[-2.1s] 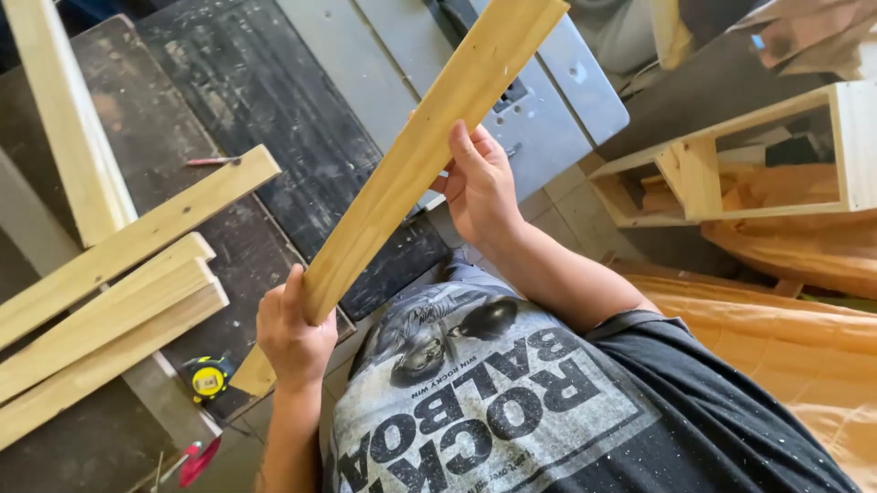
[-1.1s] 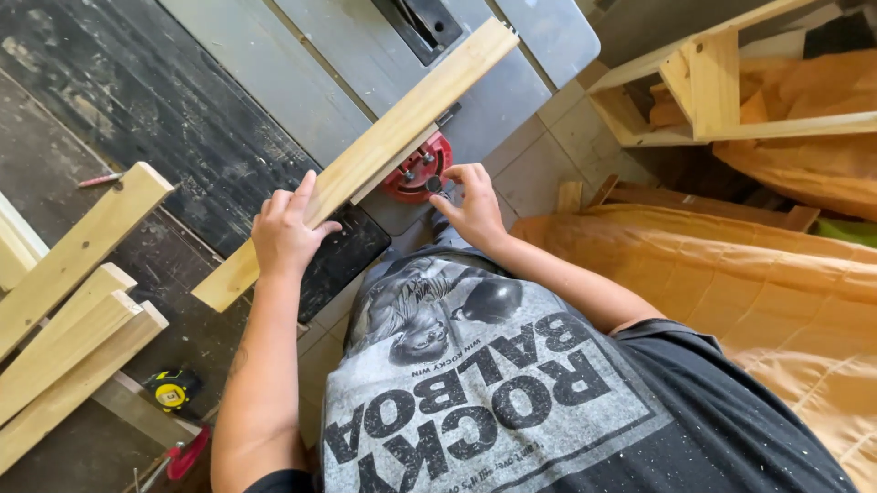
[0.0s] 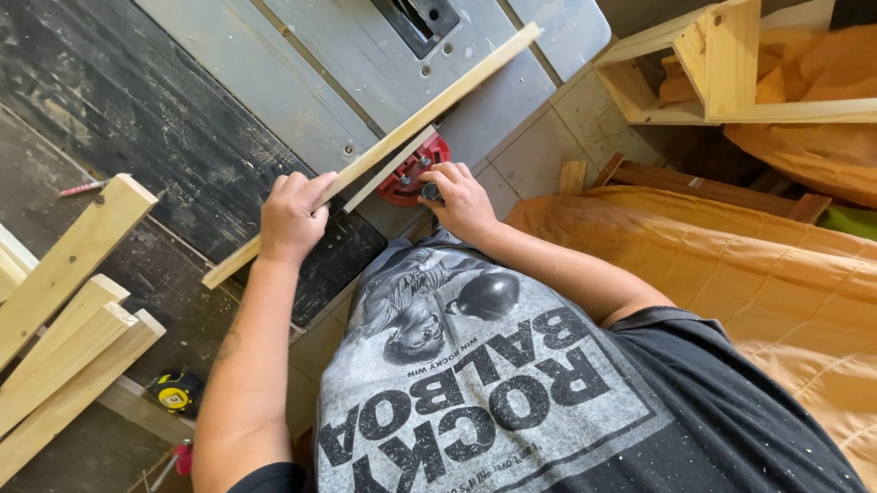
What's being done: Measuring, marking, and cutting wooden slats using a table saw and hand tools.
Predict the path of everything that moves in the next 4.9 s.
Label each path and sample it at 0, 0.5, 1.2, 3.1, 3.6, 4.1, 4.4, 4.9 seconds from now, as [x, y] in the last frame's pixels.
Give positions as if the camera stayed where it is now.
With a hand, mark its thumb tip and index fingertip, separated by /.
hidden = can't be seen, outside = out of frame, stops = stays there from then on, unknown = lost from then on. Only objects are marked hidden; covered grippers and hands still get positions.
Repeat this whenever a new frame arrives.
pine slat with angled end: [373, 155] [379, 146] [399, 122] [390, 99] [385, 104] [394, 119] [409, 125] [395, 127]
left hand: [326, 204]/[333, 175] [322, 194]/[334, 172] [339, 205]/[336, 167] [327, 236]/[321, 180] [317, 236]/[311, 176] [337, 246]/[318, 172] [397, 202]/[389, 148] [381, 187]/[382, 147]

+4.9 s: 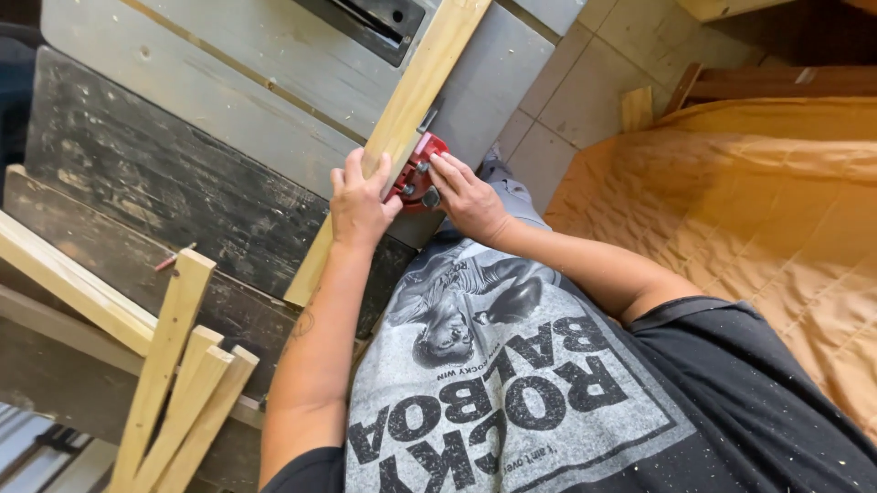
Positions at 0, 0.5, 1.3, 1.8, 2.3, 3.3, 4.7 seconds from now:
pine slat with angled end: [393, 134] [354, 132] [348, 130] [351, 127] [342, 124] [346, 133] [344, 149]
red miter gauge: [419, 173] [392, 160] [394, 144] [392, 147] [387, 139] [383, 158] [379, 162]
left hand: [395, 198]/[385, 159] [365, 177]/[355, 140] [377, 161]/[355, 142] [374, 162]/[349, 138] [370, 164]/[349, 130] [371, 172]/[356, 137] [320, 249]/[294, 213]
right hand: [425, 198]/[426, 167] [407, 190]/[397, 146] [409, 174]/[398, 135] [415, 171]/[402, 140] [420, 169]/[411, 138] [407, 171]/[394, 162] outside

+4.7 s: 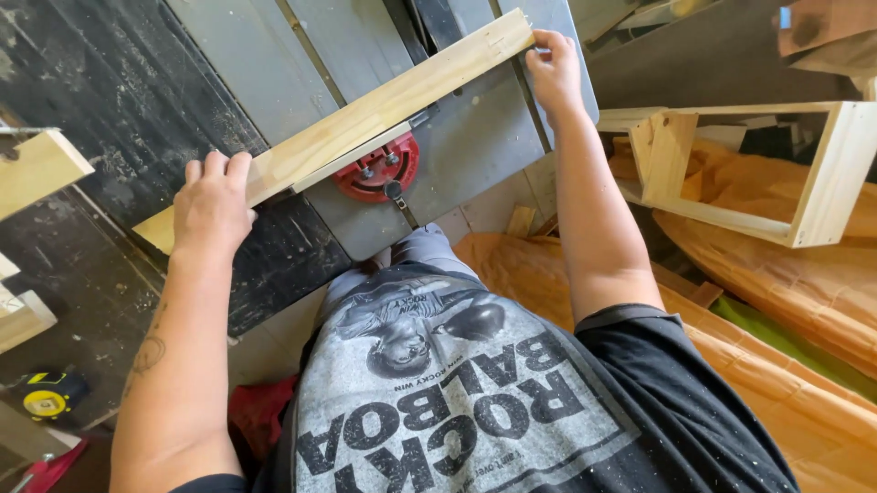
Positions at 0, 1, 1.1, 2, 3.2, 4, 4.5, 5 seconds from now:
pine slat with angled end: [340, 133] [384, 219] [388, 211] [458, 221] [468, 221] [459, 211] [463, 220] [449, 216]
left hand: [250, 218]/[242, 165] [266, 312]/[282, 275] [282, 319]/[293, 273] [324, 348]/[326, 306] [348, 349]/[352, 304] stops
right hand: [533, 53]/[529, 34] [605, 96]/[623, 74] [589, 125]/[633, 105] [558, 186]/[574, 180] [529, 197]/[579, 177] [546, 178]/[549, 196] [563, 174]/[555, 183] [540, 164]/[539, 178]

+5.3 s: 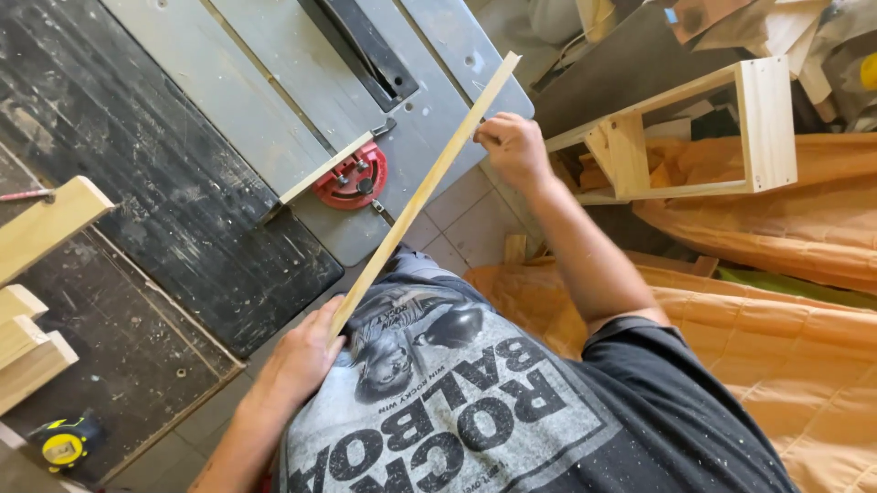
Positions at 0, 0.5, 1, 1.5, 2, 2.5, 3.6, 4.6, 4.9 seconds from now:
pine slat with angled end: [419, 200] [419, 205] [417, 195] [416, 188] [415, 188] [393, 185] [335, 183] [327, 149] [330, 147]
left hand: [343, 344]/[340, 297] [347, 348]/[342, 300] [351, 341]/[343, 295] [348, 335]/[346, 295] [347, 333]/[345, 296] [324, 344]/[312, 299] [261, 361]/[262, 318] [287, 208]/[289, 174] [309, 208]/[297, 157]
right hand: [481, 137]/[477, 145] [480, 137]/[476, 147] [475, 132]/[468, 138] [467, 138]/[467, 146] [466, 136]/[464, 146] [450, 152]/[437, 155] [380, 120]/[342, 144] [367, 220]/[375, 177] [361, 207]/[370, 168]

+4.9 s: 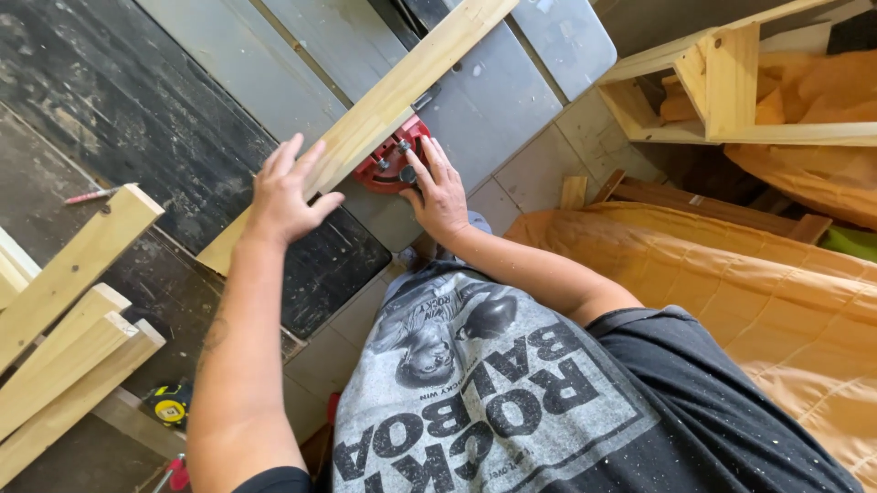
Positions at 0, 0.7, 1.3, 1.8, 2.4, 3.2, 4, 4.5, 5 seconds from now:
pine slat with angled end: [359, 130] [353, 132] [342, 116] [325, 115] [314, 116] [264, 122] [290, 161] [302, 183] [316, 193]
red miter gauge: [393, 156] [392, 151] [382, 140] [379, 134] [375, 129] [356, 108] [381, 144] [396, 159] [399, 164]
left hand: [342, 201]/[325, 145] [368, 172]/[351, 123] [353, 158]/[350, 112] [346, 148]/[343, 106] [338, 141]/[337, 100] [317, 116]/[317, 83] [353, 153]/[347, 120] [371, 182]/[359, 135] [328, 242]/[292, 177]
right hand: [398, 189]/[405, 149] [391, 187]/[401, 146] [379, 176]/[391, 133] [380, 171]/[388, 124] [375, 166]/[384, 117] [360, 143]/[367, 95] outside unknown

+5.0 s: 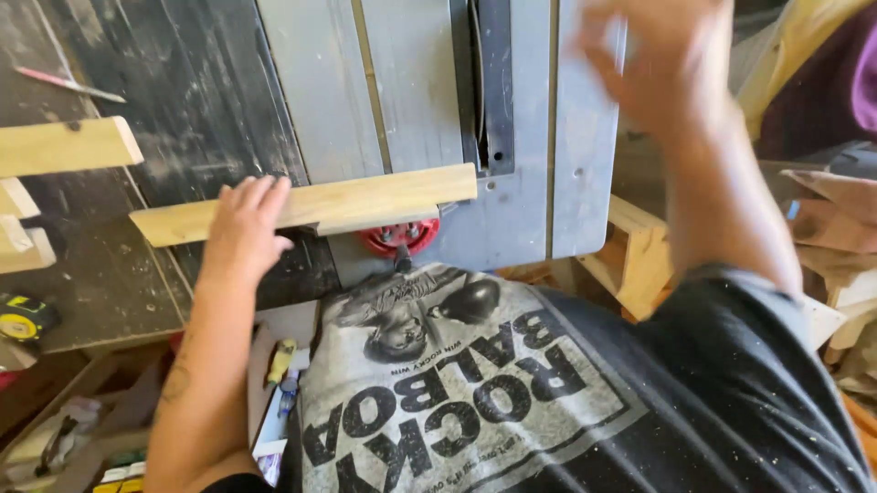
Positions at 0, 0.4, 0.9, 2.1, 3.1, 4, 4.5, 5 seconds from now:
pine slat with angled end: [306, 205] [296, 200] [132, 229] [274, 237] [329, 194] [317, 154] [315, 141] [307, 149]
red miter gauge: [399, 233] [399, 233] [380, 269] [394, 255] [388, 220] [380, 183] [379, 168] [376, 174]
left hand: [289, 253]/[292, 183] [251, 231]/[258, 192] [219, 313]/[198, 271] [325, 247]/[330, 221] [357, 227]/[363, 190] [349, 190]/[358, 151] [347, 176]/[354, 138] [345, 185]/[353, 148]
right hand: [583, 16]/[585, 23] [416, 279]/[418, 235] [363, 294]/[377, 271] [374, 292]/[398, 272] [379, 246]/[400, 227] [375, 209]/[394, 191] [372, 197]/[391, 177] [371, 206]/[391, 188]

